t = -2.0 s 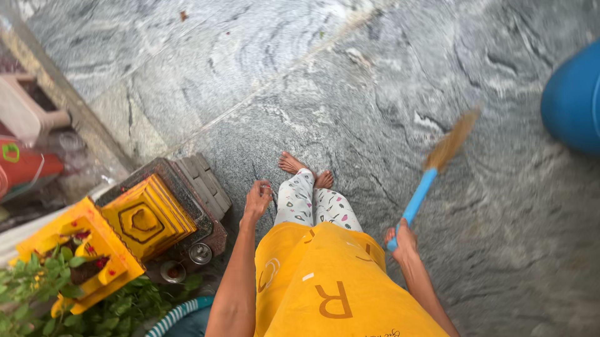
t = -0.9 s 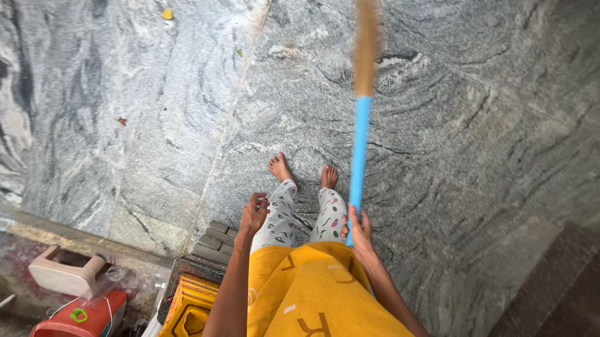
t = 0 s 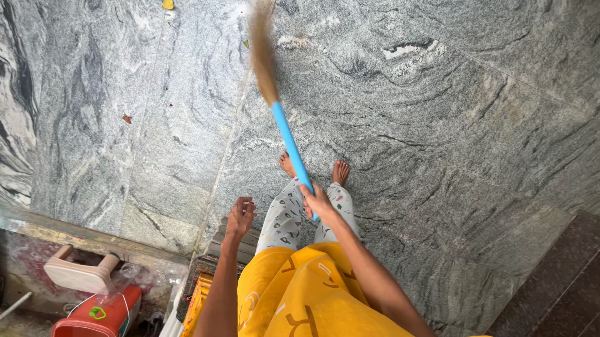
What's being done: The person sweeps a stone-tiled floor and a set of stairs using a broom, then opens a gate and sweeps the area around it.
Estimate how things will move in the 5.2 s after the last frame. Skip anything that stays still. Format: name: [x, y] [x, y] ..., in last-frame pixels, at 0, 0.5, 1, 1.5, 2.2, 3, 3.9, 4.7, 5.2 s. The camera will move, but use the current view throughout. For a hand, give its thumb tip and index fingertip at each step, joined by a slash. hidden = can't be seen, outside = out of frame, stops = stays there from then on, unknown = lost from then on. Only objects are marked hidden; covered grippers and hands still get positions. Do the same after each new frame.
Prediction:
grass broom with blue handle: [278, 110] [429, 123] [378, 117] [320, 37] [460, 110] [421, 20] outside outside outside
left hand: [250, 204]/[250, 199] [268, 183]/[268, 177] [252, 189]/[250, 184] [284, 151]/[282, 145] [311, 120]/[307, 114] [310, 91]/[308, 86] [314, 30]/[310, 29] [321, 21]/[319, 19] [314, 1]/outside
right hand: [302, 185]/[304, 191] [391, 208]/[378, 210] [357, 178]/[357, 185] [351, 146]/[349, 152] [441, 147]/[428, 158] [413, 131]/[405, 137] [392, 63]/[397, 70] outside/[469, 2] [502, 2]/[503, 16]

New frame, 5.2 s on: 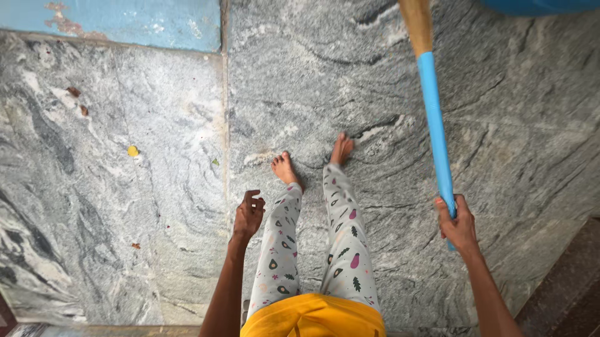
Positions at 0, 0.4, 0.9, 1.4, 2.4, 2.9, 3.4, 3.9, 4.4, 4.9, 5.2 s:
grass broom with blue handle: [427, 66] outside [348, 80] outside [144, 129] outside outside hidden hidden hidden hidden
left hand: [260, 201]/[258, 192] [281, 182]/[278, 176] [324, 154]/[319, 147] [315, 179]/[309, 171] [223, 257]/[220, 250] [175, 255]/[172, 247] [122, 203]/[120, 193] [91, 181]/[90, 172] [64, 187]/[66, 175] [60, 206]/[63, 197] [55, 190]/[58, 180]
right hand: [437, 201]/[442, 203] [466, 57]/[472, 66] [452, 171]/[458, 167] [413, 103]/[422, 96] [264, 182]/[274, 168] [33, 57]/[57, 76] [33, 109]/[78, 105] [6, 115]/[42, 96] outside outside outside

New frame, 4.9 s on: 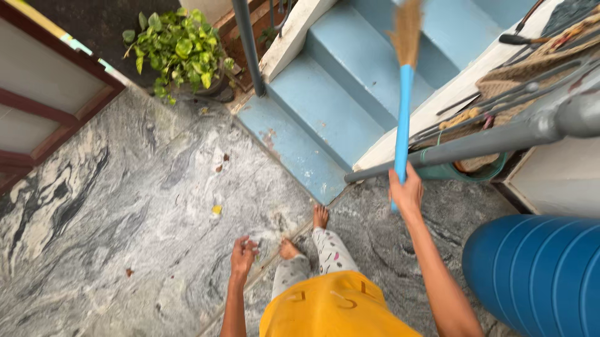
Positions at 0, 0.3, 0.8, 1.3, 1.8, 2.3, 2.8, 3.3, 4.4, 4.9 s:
grass broom with blue handle: [407, 75] [438, 27] [395, 87] [388, 108] [357, 133] [362, 138] [360, 126] [347, 115] [329, 153] [320, 156]
left hand: [251, 240]/[249, 235] [262, 233]/[259, 227] [271, 230]/[267, 225] [266, 235]/[262, 231] [264, 245]/[261, 241] [266, 250]/[264, 245] [266, 250]/[262, 245] [261, 258]/[257, 254] [253, 275]/[250, 265] [258, 263]/[255, 259]
right hand: [392, 174]/[395, 168] [406, 123]/[417, 112] [393, 192]/[406, 178] [389, 208]/[403, 192] [388, 246]/[399, 223] [361, 245]/[368, 235] [362, 232]/[366, 221] [387, 200]/[393, 181] [390, 232]/[389, 211] [379, 238]/[380, 218]

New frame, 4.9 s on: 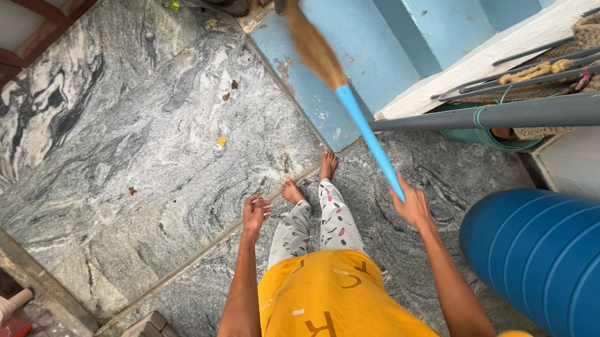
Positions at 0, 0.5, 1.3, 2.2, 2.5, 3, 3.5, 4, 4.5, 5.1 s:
grass broom with blue handle: [344, 94] [365, 95] [346, 120] [341, 118] [358, 90] [325, 120] [309, 108] [308, 115] [321, 160] [333, 196]
left hand: [262, 201]/[258, 196] [255, 212]/[253, 208] [260, 211]/[258, 204] [267, 222]/[265, 217] [262, 220]/[260, 211] [267, 226]/[266, 222] [272, 226]/[270, 221] [272, 225]/[271, 220] [275, 231]/[274, 226] [290, 244]/[288, 238]
right hand: [395, 193]/[400, 172] [372, 182]/[380, 169] [336, 228]/[337, 229] [330, 182]/[331, 199] [357, 195]/[365, 200] [381, 199]/[395, 196] [347, 167]/[359, 165] [348, 174]/[357, 171] [346, 223]/[355, 223] [359, 266]/[368, 268]

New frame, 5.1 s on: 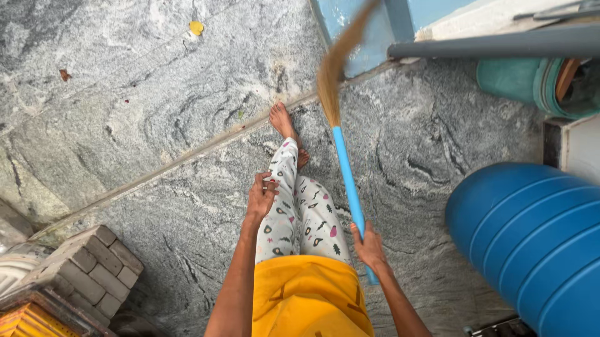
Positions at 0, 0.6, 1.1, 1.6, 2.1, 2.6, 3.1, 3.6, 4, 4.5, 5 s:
grass broom with blue handle: [337, 134] [402, 210] [305, 173] [344, 241] [181, 150] [229, 128] [253, 124] [263, 130] [268, 139] [276, 145] [277, 107]
left hand: [271, 184]/[269, 176] [244, 204]/[242, 196] [253, 207]/[250, 198] [212, 213]/[212, 203] [181, 219]/[179, 210] [186, 211]/[185, 203] [208, 217]/[205, 210] [221, 219]/[219, 212] [226, 220]/[223, 211] [228, 220]/[225, 212] [232, 226]/[230, 218]
right hand: [352, 225]/[362, 228] [385, 263]/[384, 276] [333, 275]/[338, 274] [329, 274]/[326, 286] [196, 265]/[206, 269] [221, 179]/[220, 196] [246, 176]/[241, 196] [257, 180]/[248, 199] [254, 230]/[245, 241] [265, 233]/[263, 241] [300, 211]/[315, 200]

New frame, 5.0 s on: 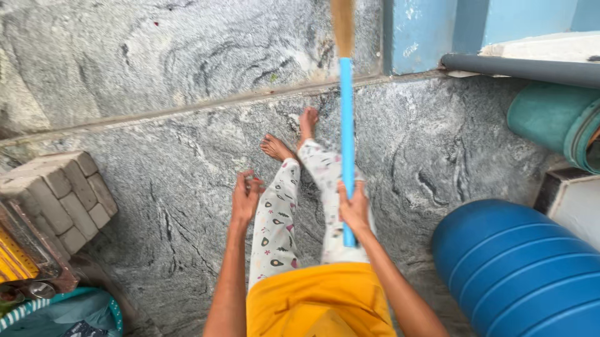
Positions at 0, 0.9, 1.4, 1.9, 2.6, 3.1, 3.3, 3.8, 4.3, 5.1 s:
grass broom with blue handle: [346, 67] outside outside outside outside outside outside outside outside outside
left hand: [255, 181]/[252, 173] [339, 132]/[333, 125] [314, 106]/[307, 102] [304, 50]/[299, 45] [297, 62]/[292, 60] [303, 48]/[297, 46] [300, 40]/[295, 38] [308, 41]/[302, 44] [328, 28]/[319, 31] [356, 28]/[347, 37]
right hand: [336, 183]/[351, 176] [397, 84]/[403, 86] [417, 42]/[420, 47] outside outside outside outside outside outside outside

